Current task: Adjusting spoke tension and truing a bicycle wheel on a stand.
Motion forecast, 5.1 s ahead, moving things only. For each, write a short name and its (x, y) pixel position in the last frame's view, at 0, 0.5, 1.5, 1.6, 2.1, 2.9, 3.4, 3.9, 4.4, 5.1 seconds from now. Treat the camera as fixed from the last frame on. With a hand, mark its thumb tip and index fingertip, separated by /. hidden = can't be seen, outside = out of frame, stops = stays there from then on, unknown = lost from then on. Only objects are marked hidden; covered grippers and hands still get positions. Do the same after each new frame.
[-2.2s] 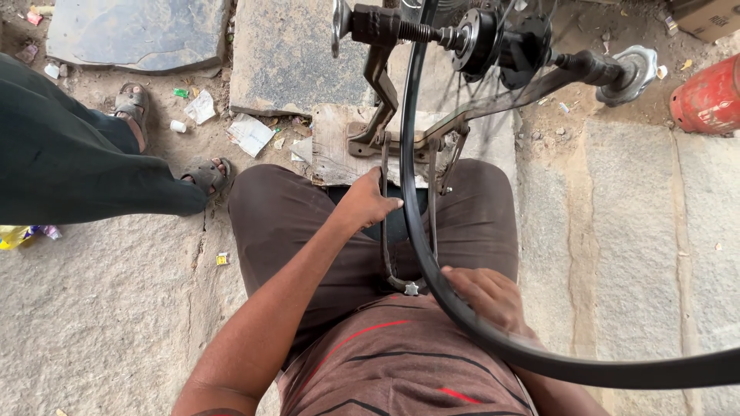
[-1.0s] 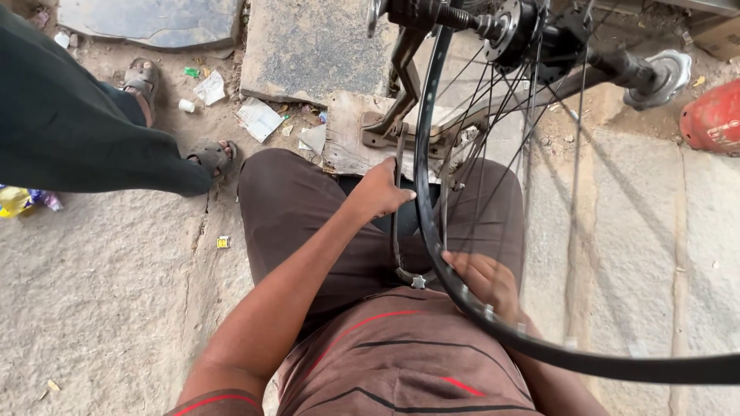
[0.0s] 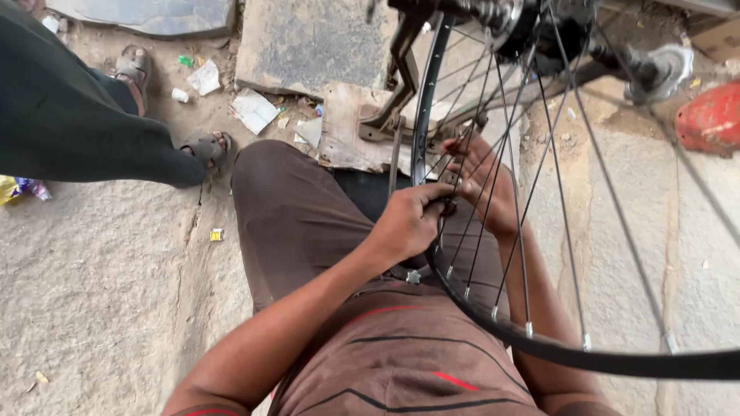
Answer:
black spoked bicycle wheel: (543, 25) (540, 26) (527, 24) (527, 23) (530, 20) (536, 36) (536, 34) (519, 34) (519, 38) (534, 39)
round metal spoke wrench: (445, 206) (438, 213) (436, 218) (440, 224) (455, 238) (445, 239) (459, 237) (439, 231) (444, 237) (453, 259)
left hand: (440, 201)/(457, 187) (431, 214)/(451, 202) (443, 224)/(444, 206) (440, 225)/(445, 211) (456, 243)/(470, 228) (458, 262)/(455, 240) (456, 241)/(460, 226) (443, 244)/(436, 218) (438, 247)/(458, 242) (443, 263)/(456, 255)
right hand: (461, 184)/(461, 128) (466, 187)/(455, 140) (470, 186)/(456, 146) (475, 189)/(456, 153) (479, 191)/(464, 151) (477, 198)/(459, 157) (472, 198)/(458, 153) (466, 184)/(451, 142) (458, 190)/(453, 141) (470, 193)/(455, 147)

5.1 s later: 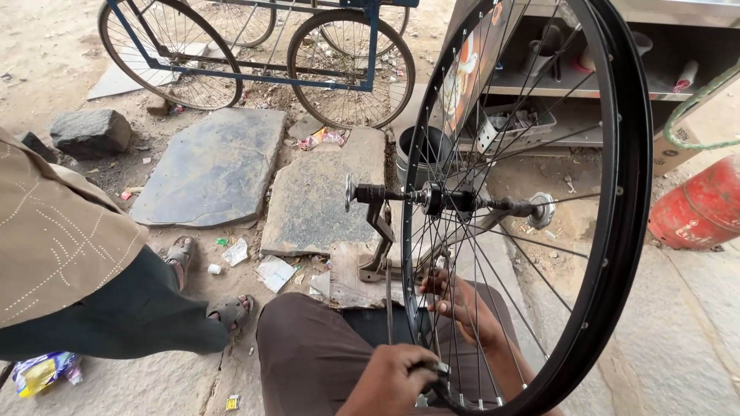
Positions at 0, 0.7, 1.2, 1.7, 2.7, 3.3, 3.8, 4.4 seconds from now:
round metal spoke wrench: (438, 370) (422, 328) (429, 340) (431, 343) hidden hidden hidden (359, 219)
left hand: (430, 374)/(440, 365) (419, 331)/(424, 322) (439, 351)/(427, 337) (422, 353)/(438, 350) (396, 339)/(412, 336) (401, 163)/(395, 152) (395, 159)/(376, 152) (362, 224)/(367, 221)
right hand: (438, 308)/(425, 275) (441, 306)/(430, 277) (446, 310)/(429, 285) (444, 313)/(428, 290) (442, 309)/(423, 300) (507, 82)/(485, 92) (527, 273)/(491, 271) (417, 326)/(422, 333)

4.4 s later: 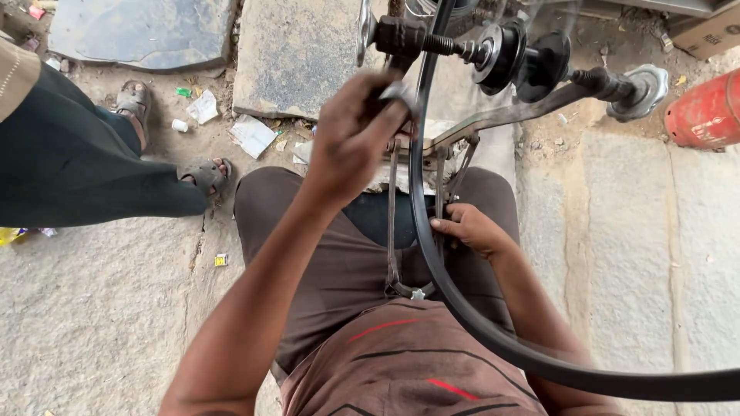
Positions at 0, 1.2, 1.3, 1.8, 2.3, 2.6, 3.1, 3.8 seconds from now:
black spoked bicycle wheel: (520, 60) (493, 52) (446, 35) (449, 32) (450, 38) (433, 14) (528, 37) (514, 37)
round metal spoke wrench: (397, 95) hidden hidden hidden hidden (359, 237) (459, 265) (462, 267)
left hand: (400, 105)/(407, 99) (419, 300)/(429, 269) (439, 308)/(447, 294) (434, 306)/(435, 271) (427, 303)/(438, 272) (377, 248)/(372, 228) (461, 257)/(448, 236) (462, 276)/(455, 249)
right hand: (432, 223)/(435, 229) (444, 202)/(432, 207) (422, 212)/(423, 219) (429, 215)/(432, 224) (426, 219)/(428, 227) (433, 211)/(446, 203) (479, 233)/(460, 215) (467, 213)/(452, 206)

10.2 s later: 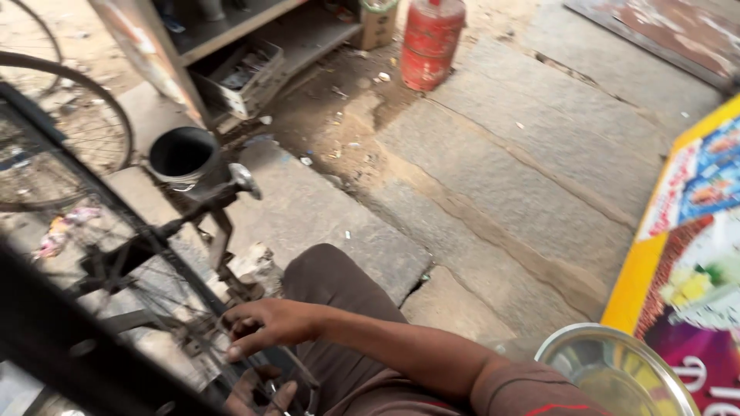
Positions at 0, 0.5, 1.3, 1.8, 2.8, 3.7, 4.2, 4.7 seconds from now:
black spoked bicycle wheel: (121, 257) (147, 261) (149, 255) (224, 215) (215, 207) (209, 208) (209, 207) (148, 243)
round metal spoke wrench: (265, 395) (205, 357) (50, 257) hidden hidden hidden hidden hidden
left hand: (290, 382)/(277, 379) (230, 407)/(226, 403) (45, 262)/(47, 277) (58, 268)/(54, 261) outside/(285, 385) (301, 413)/(284, 386) (301, 411)/(287, 385) outside
right hand: (238, 349)/(225, 322) (248, 342)/(249, 343) (97, 131)/(84, 149) (296, 337)/(302, 323) (292, 341)/(295, 341) (291, 341)/(294, 340) (291, 341)/(292, 339) (289, 343)/(297, 342)

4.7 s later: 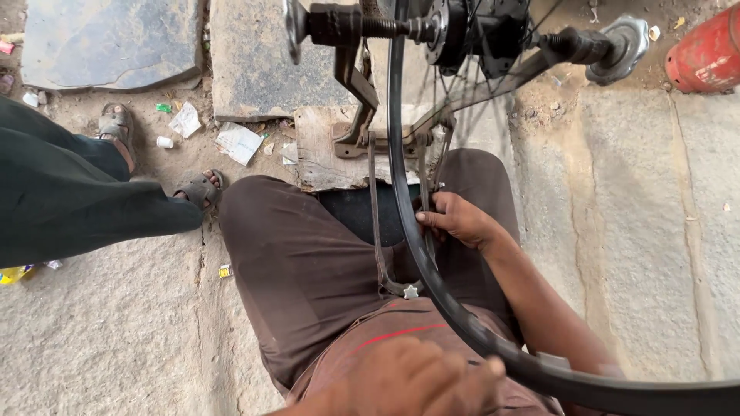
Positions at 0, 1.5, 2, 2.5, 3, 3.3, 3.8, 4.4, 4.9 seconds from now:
black spoked bicycle wheel: (480, 29) (480, 36) (482, 37) (477, 40) (465, 44) (474, 41) (477, 40) (482, 32) (492, 23)
round metal spoke wrench: hidden hidden hidden (369, 248) (416, 251) (429, 235) (428, 254) (425, 244) (427, 253)
left hand: (473, 385)/(487, 359) (439, 324)/(451, 302) (409, 280)/(414, 248) (368, 248)/(377, 230) (405, 248)/(414, 231) (422, 244)/(422, 221) (440, 262)/(425, 250) (444, 254)/(423, 232) (445, 268)/(435, 251)
right hand: (417, 217)/(418, 220) (417, 215)/(420, 217) (417, 215)/(427, 219) (430, 217)/(421, 175) (424, 195)/(410, 177) (425, 197)/(412, 178) (423, 195)/(410, 177) (421, 197)/(410, 179) (431, 197)/(420, 180)

